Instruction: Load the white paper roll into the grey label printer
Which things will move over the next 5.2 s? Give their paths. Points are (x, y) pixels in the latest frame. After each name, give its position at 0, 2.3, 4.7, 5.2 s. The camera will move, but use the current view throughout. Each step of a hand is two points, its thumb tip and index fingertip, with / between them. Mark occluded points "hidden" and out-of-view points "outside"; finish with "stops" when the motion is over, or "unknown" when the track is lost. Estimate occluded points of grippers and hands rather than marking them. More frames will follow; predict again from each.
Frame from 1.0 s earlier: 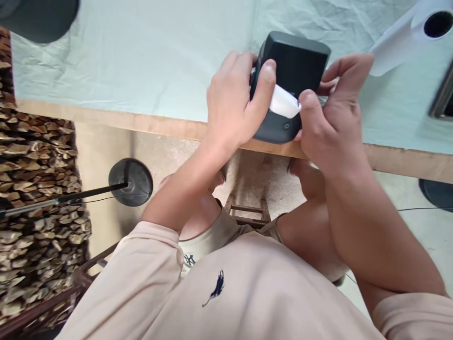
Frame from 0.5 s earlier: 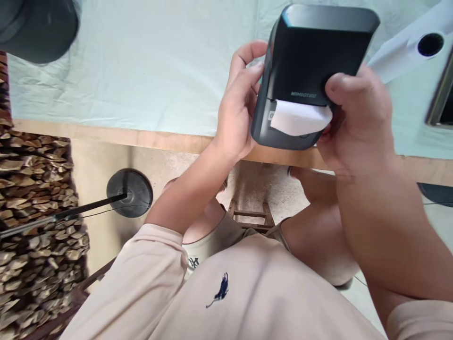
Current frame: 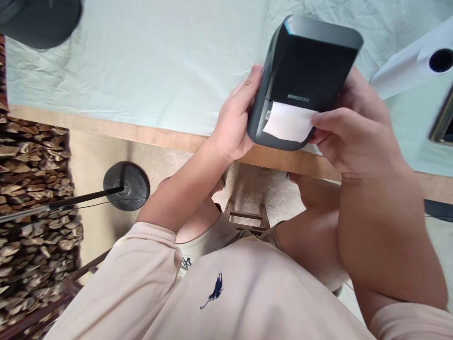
grey label printer: (301, 83) (302, 102) (296, 86) (295, 88)
white paper roll with narrow core: (290, 121) (308, 97) hidden hidden
white paper roll with wide black core: (425, 64) hidden hidden (406, 28)
left hand: (261, 59)/(286, 78) (290, 76)/(312, 72) (264, 60)/(279, 83) (265, 60)/(294, 74)
right hand: (316, 123)/(310, 74) (315, 98)/(313, 75) unknown

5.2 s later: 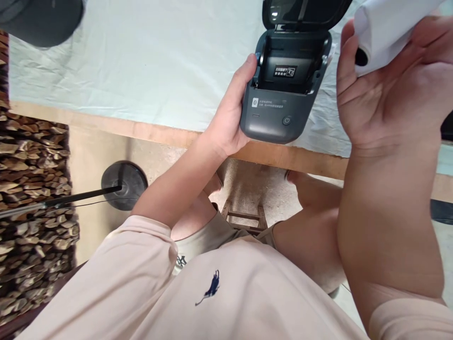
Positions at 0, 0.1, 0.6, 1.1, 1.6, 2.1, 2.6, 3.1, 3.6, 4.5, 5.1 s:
grey label printer: (285, 85) (285, 86) (283, 101) (286, 97) (295, 88) (291, 80) (289, 83) (292, 84) (290, 96) (289, 90) (268, 73)
white paper roll with wide black core: (389, 30) (388, 25) (319, 52) (297, 79) (297, 90) (280, 115) (278, 114) (276, 114) (301, 85) (437, 37) (409, 66)
left hand: (255, 58)/(283, 72) (255, 57)/(286, 71) (270, 66)/(291, 65) (269, 64)/(286, 70) (286, 100)/(293, 69) (270, 69)/(293, 50) (253, 57)/(272, 63) (261, 70)/(274, 89) (281, 73)/(308, 67) (270, 60)/(298, 69) (230, 53)/(274, 55)
right hand: (419, 29)/outside (419, 14)/outside (320, 78)/(321, 30) (311, 83)/(305, 77) (365, 61)/(393, 8) (350, 44)/(335, 21) (321, 65)/(352, 3) (303, 103)/outside (322, 71)/(322, 52) (418, 48)/(424, 27) (403, 54)/outside

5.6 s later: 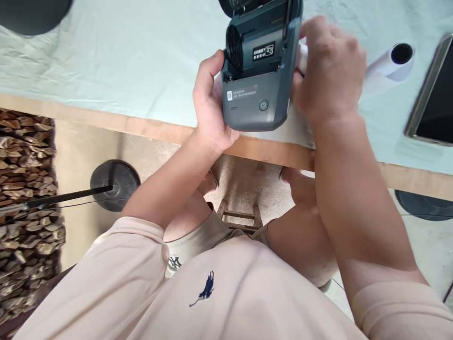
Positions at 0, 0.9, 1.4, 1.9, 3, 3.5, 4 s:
grey label printer: (259, 71) (280, 83) (289, 80) (284, 79) (284, 90) (286, 92) (281, 80)
white paper roll with narrow core: (302, 57) (280, 69) (291, 86) (274, 114) (298, 78) (298, 90) (374, 21)
left hand: (220, 51)/(250, 64) (261, 54)/(279, 58) (283, 99)/(281, 57) (271, 66)/(284, 53) (270, 65)/(291, 72) (281, 79)/(298, 73) (260, 59)/(287, 70)
right hand: (301, 69)/(298, 42) (303, 71)/(294, 69) (392, 8)/outside (294, 77)/(321, 14) unknown

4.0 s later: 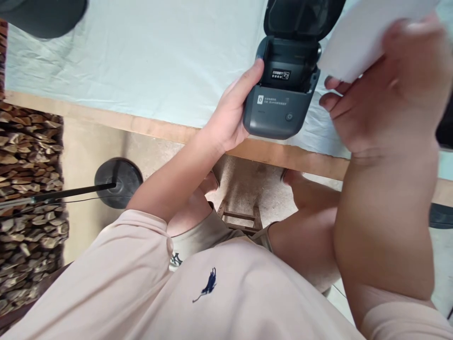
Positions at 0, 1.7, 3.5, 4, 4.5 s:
grey label printer: (282, 85) (282, 91) (295, 91) (292, 84) (288, 86)
white paper roll with narrow core: (368, 33) hidden hidden (376, 66) (376, 66)
white paper roll with wide black core: hidden hidden (299, 95) (281, 115) (280, 112)
left hand: (262, 64)/(288, 76) (270, 68)/(292, 65) (288, 102)/(293, 68) (274, 79)/(287, 54) (256, 61)/(276, 73)

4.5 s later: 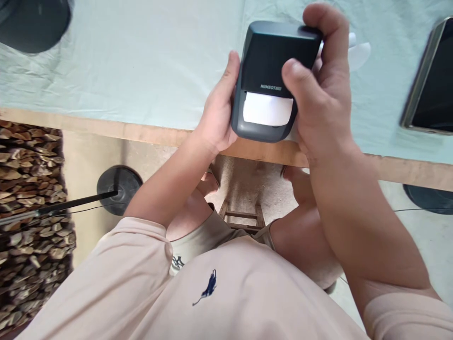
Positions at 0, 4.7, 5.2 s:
white paper roll with narrow core: (356, 53) (364, 30) (368, 18)
white paper roll with wide black core: (268, 109) (424, 45) (424, 45)

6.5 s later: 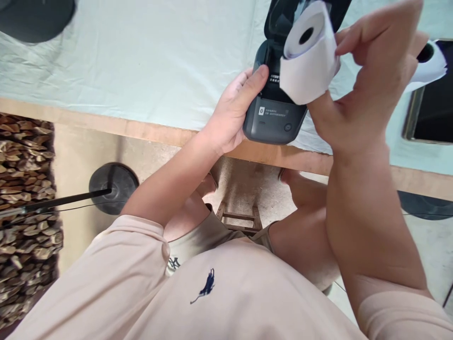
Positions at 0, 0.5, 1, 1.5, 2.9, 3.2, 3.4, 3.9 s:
grey label printer: (277, 98) (282, 102) (284, 94) (288, 93) (293, 86) (290, 95) (286, 100) (284, 95)
white paper roll with narrow core: hidden (302, 72) (292, 87) (291, 95) (286, 100) (293, 90) (296, 95) (390, 50)
left hand: (266, 70)/(284, 74) (272, 76)/(284, 74) (269, 67)/(284, 79) (281, 108)/(292, 77) (264, 65)/(291, 62) (273, 78)/(298, 72) (280, 86)/(301, 71) (266, 70)/(285, 86)

